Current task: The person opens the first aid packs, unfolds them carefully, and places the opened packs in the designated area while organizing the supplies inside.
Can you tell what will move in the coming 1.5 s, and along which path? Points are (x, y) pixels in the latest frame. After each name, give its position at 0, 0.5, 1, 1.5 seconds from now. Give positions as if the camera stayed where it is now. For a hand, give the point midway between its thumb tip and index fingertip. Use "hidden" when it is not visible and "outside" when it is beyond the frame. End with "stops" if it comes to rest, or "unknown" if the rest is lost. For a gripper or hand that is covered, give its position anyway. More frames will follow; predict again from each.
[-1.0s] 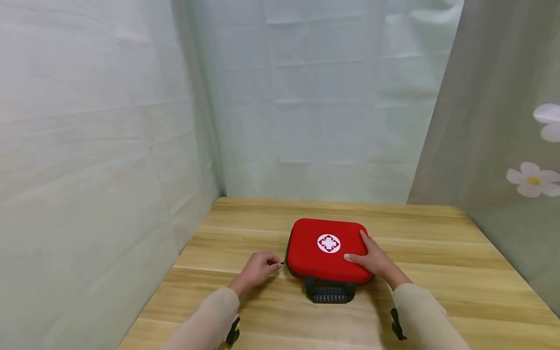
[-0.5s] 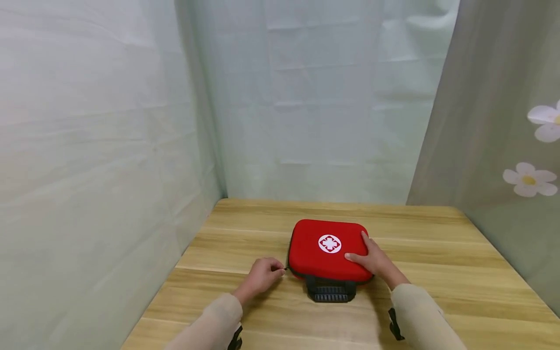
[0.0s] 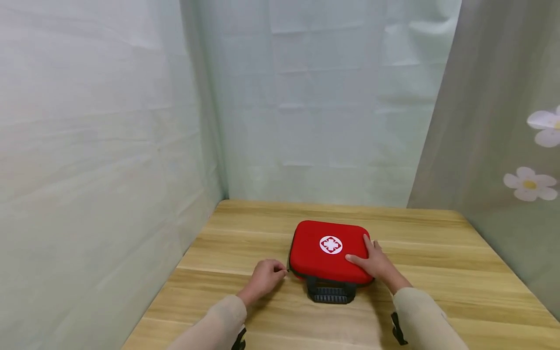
left hand: (276, 275) (273, 266) (272, 259) (277, 258)
right hand: (347, 247) (341, 266) (338, 269) (331, 265)

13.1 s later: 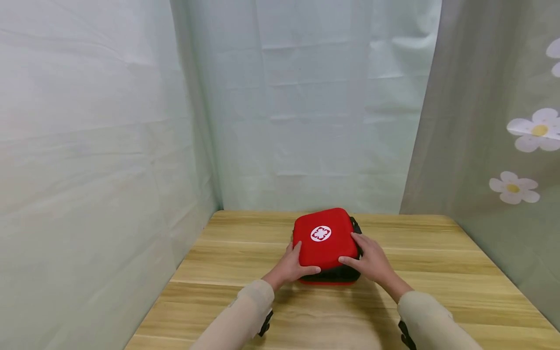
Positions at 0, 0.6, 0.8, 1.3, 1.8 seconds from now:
red first aid case: (326, 247) (323, 242) (319, 242) (315, 244) (314, 245)
left hand: (301, 253) (301, 247) (303, 240) (299, 229) (289, 225)
right hand: (336, 246) (326, 225) (318, 222) (304, 213) (332, 221)

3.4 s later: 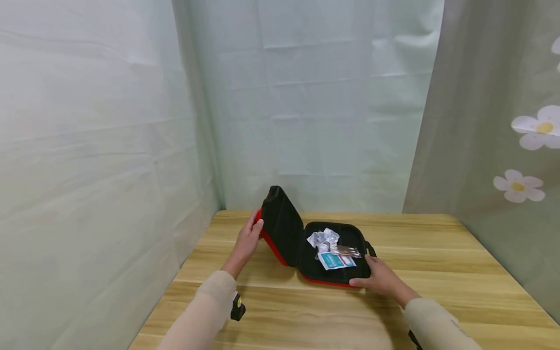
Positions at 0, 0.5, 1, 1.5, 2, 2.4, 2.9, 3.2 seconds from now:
red first aid case: (313, 249) (305, 247) (300, 250) stops
left hand: (251, 215) (236, 227) (225, 255) (223, 269) (223, 269) (226, 253) (252, 227) (272, 222)

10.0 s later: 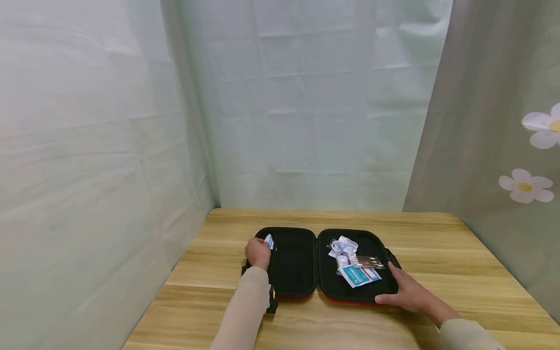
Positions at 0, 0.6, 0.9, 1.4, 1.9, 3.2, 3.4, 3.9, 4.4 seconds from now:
small white and blue wipe packet: (269, 242) (267, 245) (267, 245) (269, 247) (271, 247) (284, 253) stops
left hand: (255, 245) (252, 247) (253, 248) (256, 247) (257, 245) (263, 241) (264, 242) (260, 239) (284, 234)

